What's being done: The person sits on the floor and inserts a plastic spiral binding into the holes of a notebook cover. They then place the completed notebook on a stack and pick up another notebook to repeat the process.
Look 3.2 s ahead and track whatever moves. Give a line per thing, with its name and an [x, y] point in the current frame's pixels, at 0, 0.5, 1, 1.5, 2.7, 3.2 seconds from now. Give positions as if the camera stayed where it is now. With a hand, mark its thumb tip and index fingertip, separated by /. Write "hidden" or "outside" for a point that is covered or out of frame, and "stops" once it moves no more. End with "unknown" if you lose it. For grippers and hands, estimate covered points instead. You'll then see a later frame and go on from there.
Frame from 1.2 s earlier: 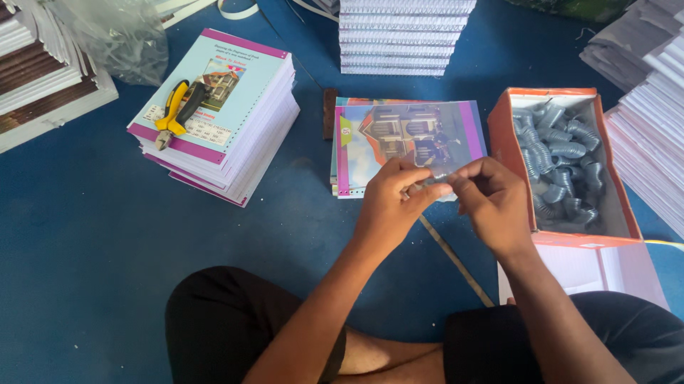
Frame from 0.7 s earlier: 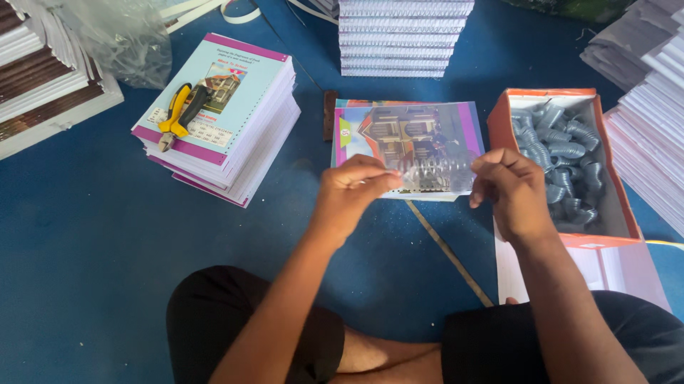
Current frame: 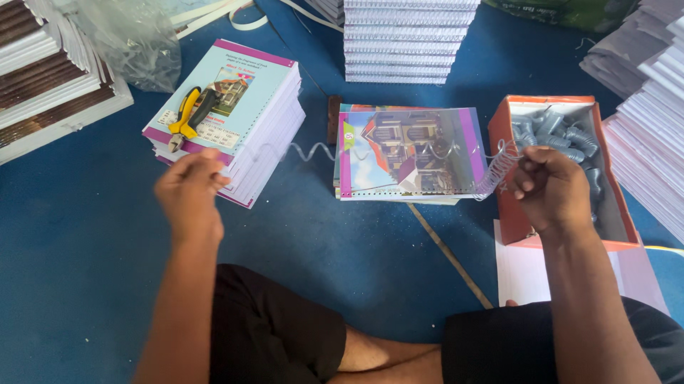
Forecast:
clear plastic spiral binding coil: [369, 151] [335, 162] [334, 166] [385, 195] [317, 205] [319, 206]
left hand: [210, 154]/[214, 153] [103, 188]/[110, 182] [147, 182]/[151, 181] [331, 195]/[336, 195] [310, 186]/[323, 184] [317, 188]/[322, 191]
right hand: [534, 150]/[535, 159] [553, 147]/[549, 155] [542, 149]/[540, 156] [441, 187]/[437, 192] [391, 227]/[392, 207] [404, 204]/[404, 181]

